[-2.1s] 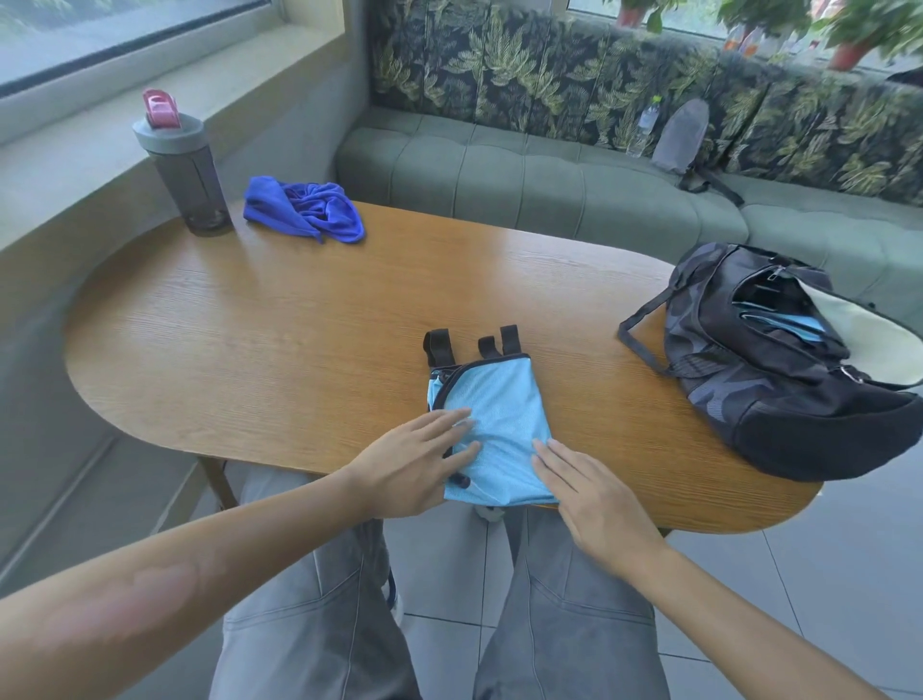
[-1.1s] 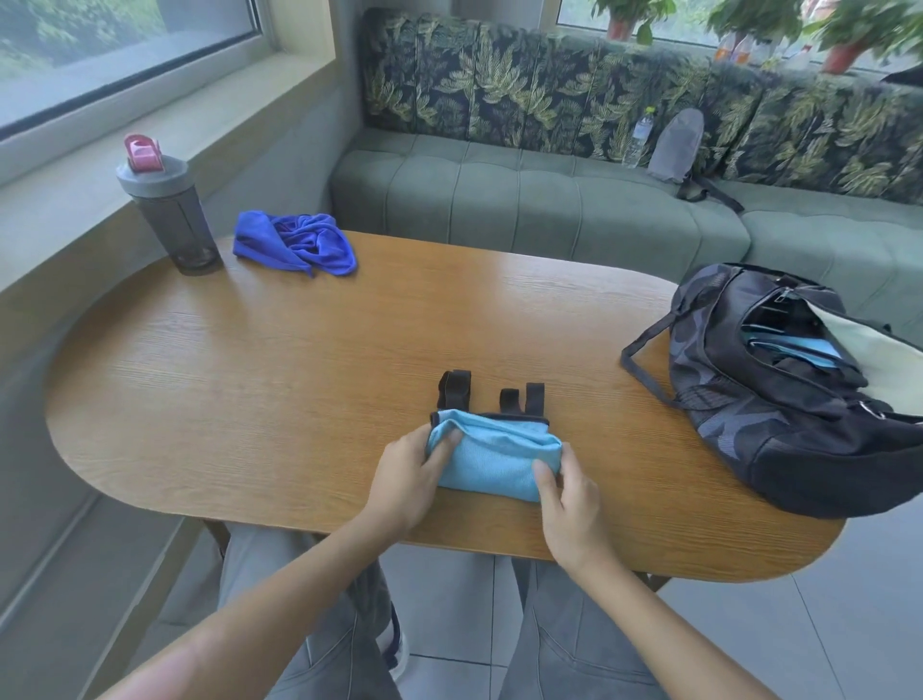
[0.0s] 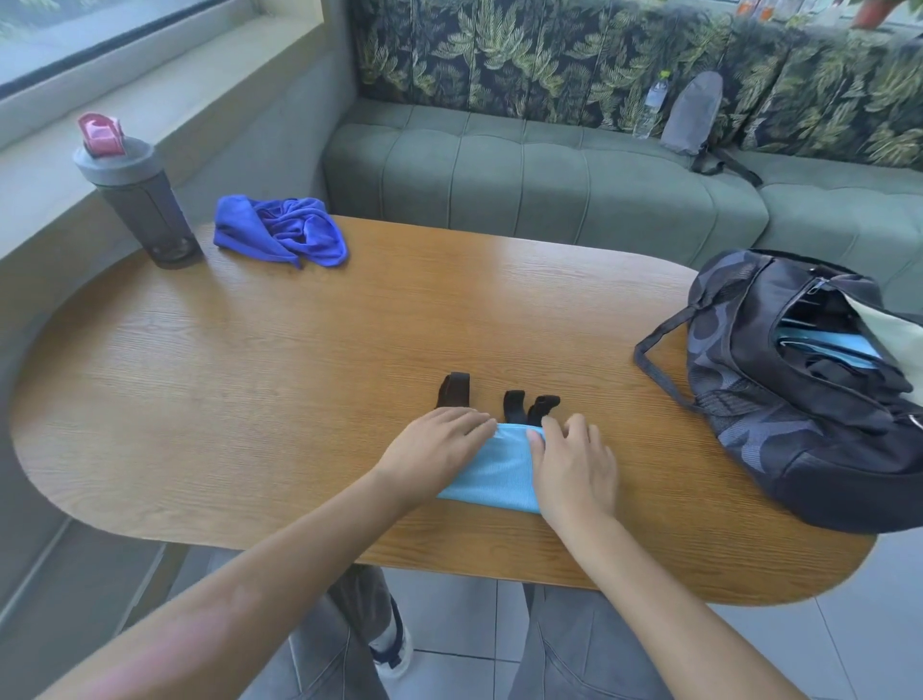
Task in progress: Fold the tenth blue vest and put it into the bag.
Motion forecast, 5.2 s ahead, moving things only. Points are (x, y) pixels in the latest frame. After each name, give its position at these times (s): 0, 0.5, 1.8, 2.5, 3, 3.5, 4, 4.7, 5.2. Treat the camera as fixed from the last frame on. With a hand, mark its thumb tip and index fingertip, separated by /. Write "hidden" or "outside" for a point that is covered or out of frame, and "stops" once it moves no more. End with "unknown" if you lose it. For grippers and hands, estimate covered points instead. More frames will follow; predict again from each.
light blue vest with black straps: (495, 462) (497, 452) (585, 426) (778, 361) (809, 294) (777, 333) (785, 353) (776, 350) (760, 358)
left hand: (456, 452)/(486, 422) (508, 496)/(492, 460) (579, 459)/(575, 445) (822, 328)/(777, 310) (843, 302)/(844, 279) (798, 316)/(788, 303) (800, 322)/(797, 337) (775, 346)/(777, 341) (760, 360)/(777, 339)
right hand: (533, 434)/(548, 432) (529, 438)/(539, 451) (667, 393)/(669, 386) outside/(921, 373) (920, 322)/(914, 277) (895, 357)/(845, 328) (905, 350)/(850, 330) (884, 359)/(845, 351) (819, 380)/(803, 344)

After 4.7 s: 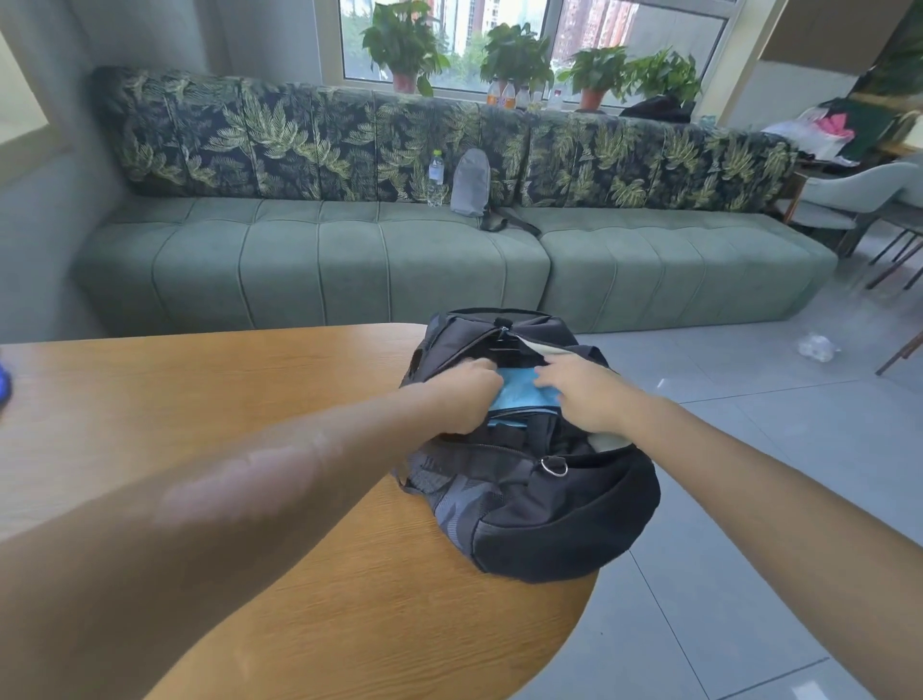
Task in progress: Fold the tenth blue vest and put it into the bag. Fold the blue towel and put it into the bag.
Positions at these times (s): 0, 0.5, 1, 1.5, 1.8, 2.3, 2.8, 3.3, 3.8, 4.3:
light blue vest with black straps: (522, 393) (513, 403) (496, 389) (535, 384) stops
royal blue towel: (3, 384) (3, 384) (3, 384) (3, 384) (3, 384) (3, 384) (3, 384) (3, 384) (24, 392) (62, 455)
dark gray duffel bag: (529, 450) (529, 450) (529, 450) (539, 437) (556, 427) (536, 407) stops
left hand: (474, 404)/(485, 394) (471, 418)/(484, 393) (453, 383)/(456, 397) (260, 478)/(266, 491) (223, 503)/(230, 514) (4, 510)/(16, 521) outside outside outside outside
right hand: (565, 394)/(544, 391) (526, 425)/(515, 391) (514, 375)/(491, 369) (373, 394)/(428, 380) (391, 371)/(428, 339) (237, 369)/(265, 332) outside outside outside outside

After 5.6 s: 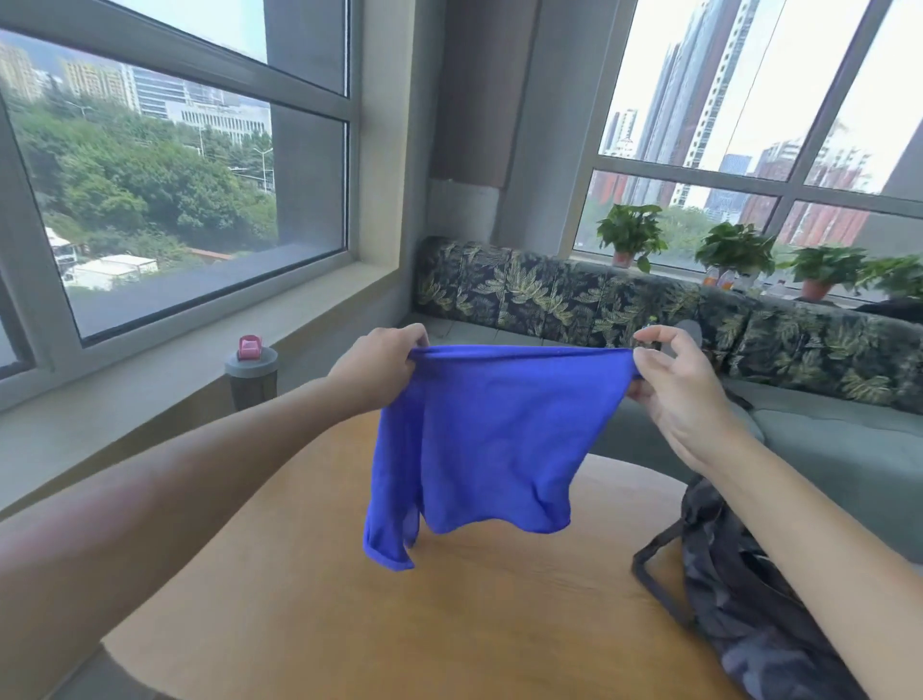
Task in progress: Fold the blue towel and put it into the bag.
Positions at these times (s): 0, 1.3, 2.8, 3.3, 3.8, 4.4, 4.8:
royal blue towel: (490, 433) (484, 466) (489, 462) (481, 522) (486, 673) (490, 641) (483, 584)
left hand: (397, 361)/(418, 357) (421, 403)/(410, 418) (407, 479)/(408, 498) (393, 584)/(381, 613) (348, 628)/(340, 665) (373, 543)/(372, 576) (397, 485)/(394, 505)
right hand: (637, 351)/(637, 342) (627, 385)/(627, 384) (593, 516)/(590, 522) (612, 635)/(605, 638) outside/(651, 698) (638, 606)/(636, 606) (590, 509)/(591, 514)

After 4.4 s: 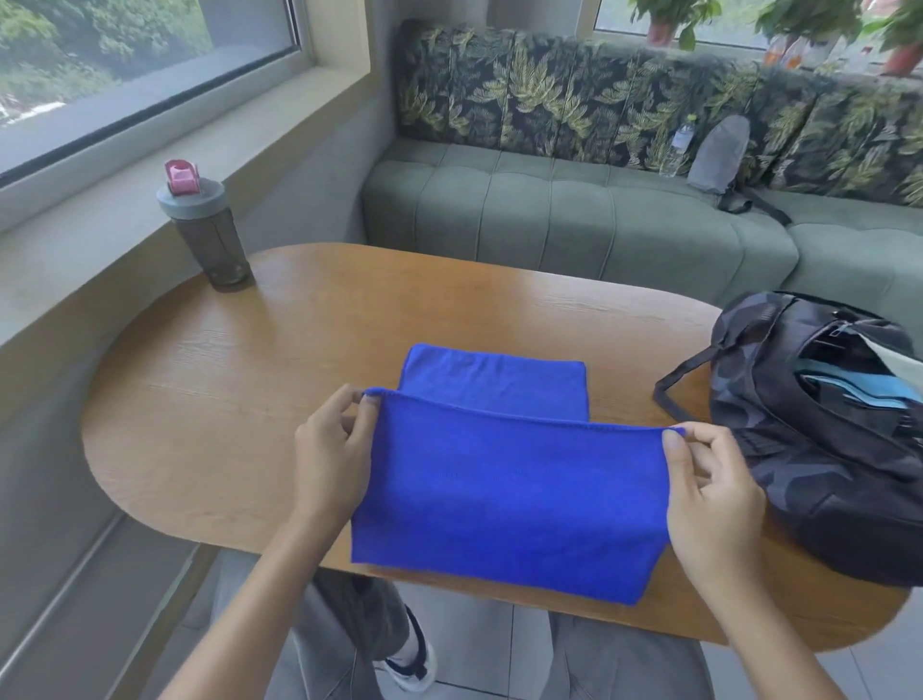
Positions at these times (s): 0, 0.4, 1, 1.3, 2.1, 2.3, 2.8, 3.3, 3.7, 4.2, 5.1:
royal blue towel: (508, 483) (497, 423) (492, 433) (489, 429) (487, 426) (490, 428) (490, 428) (478, 456) (484, 511) (502, 484) (507, 459)
left hand: (368, 394)/(372, 426) (394, 329)/(392, 351) (401, 338)/(398, 341) (406, 368)/(406, 353) (401, 343)/(410, 331) (441, 412)/(435, 391) (441, 421)/(437, 392) (389, 575)/(412, 500) (364, 577)/(387, 565) (394, 439)/(390, 463) (428, 435)/(424, 401)
right hand: (675, 438)/(671, 437) (617, 339)/(617, 345) (595, 352)/(602, 352) (545, 396)/(546, 385) (525, 385)/(515, 371) (476, 395)/(468, 368) (529, 400)/(532, 371) (559, 603)/(555, 521) (604, 614)/(578, 586) (627, 486)/(623, 489) (589, 430)/(591, 417)

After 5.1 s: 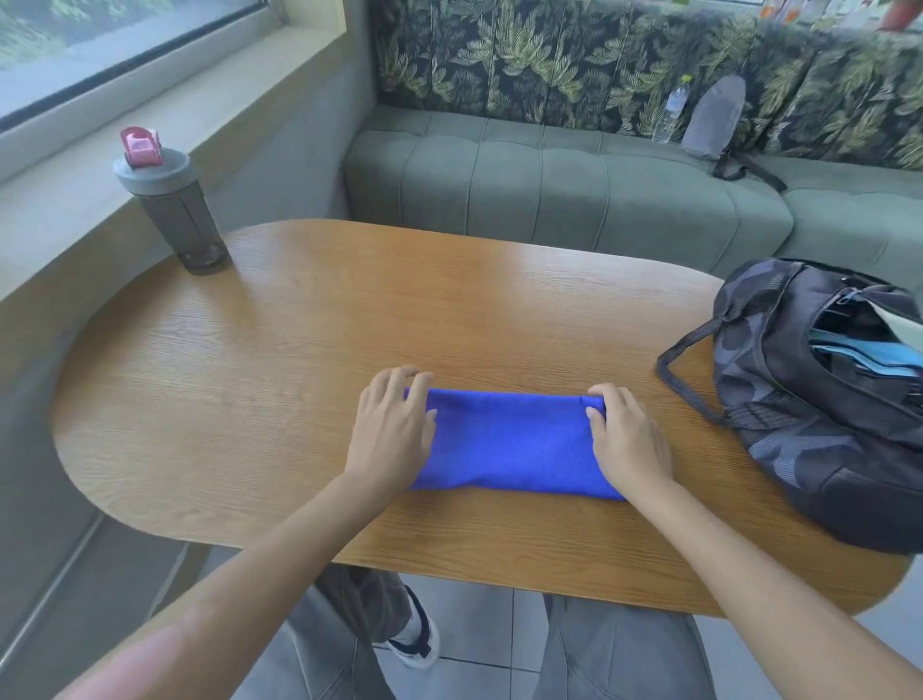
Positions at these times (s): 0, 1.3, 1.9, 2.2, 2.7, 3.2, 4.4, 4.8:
royal blue towel: (508, 442) (501, 467) (502, 485) (505, 461) (492, 427) (499, 421) (508, 437) (510, 424)
left hand: (425, 420)/(419, 385) (476, 498)/(499, 466) (463, 562)/(475, 556) (468, 451)/(449, 482) (454, 389)/(441, 407) (494, 447)/(488, 408) (468, 432)/(460, 443) (479, 397)/(458, 405)
right hand: (592, 410)/(594, 396) (539, 580)/(551, 498) (577, 574)/(555, 549) (574, 479)/(586, 471) (520, 417)/(522, 410) (534, 495)/(514, 454) (555, 448)/(552, 436) (548, 414)/(560, 390)

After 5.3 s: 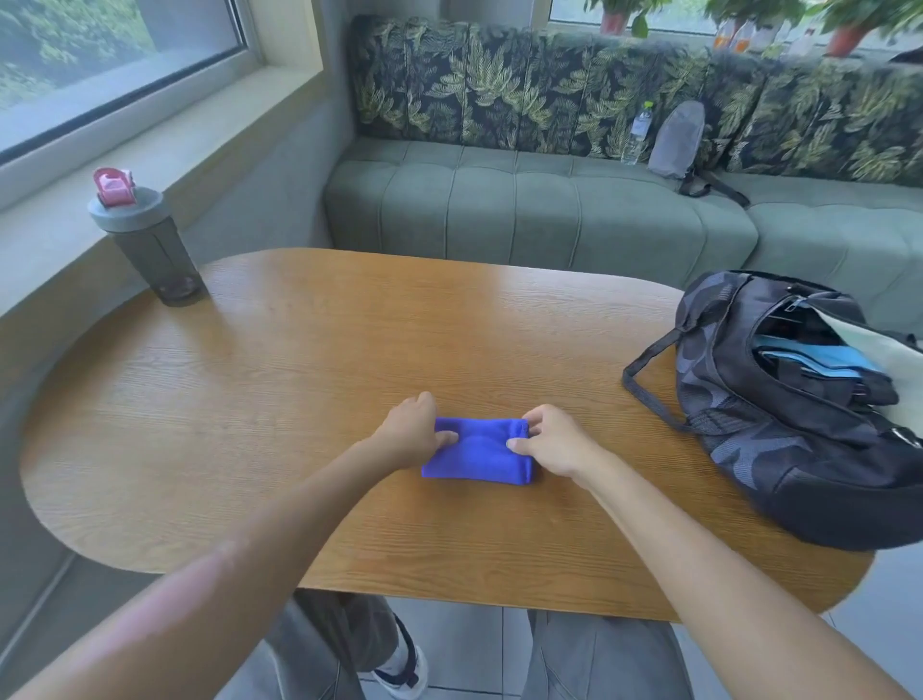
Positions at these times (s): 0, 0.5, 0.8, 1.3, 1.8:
royal blue towel: (479, 449) (500, 472) (600, 417) (896, 359) outside
dark gray duffel bag: (798, 408) (798, 408) (798, 408) (798, 408) (815, 417)
left hand: (452, 433)/(430, 421) (470, 463)/(460, 444) (563, 409)/(569, 384) (843, 330)/(868, 310) outside/(857, 431)
right hand: (507, 442)/(521, 426) (541, 465)/(537, 462) (654, 423)/(638, 402) (872, 362)/(838, 319) outside

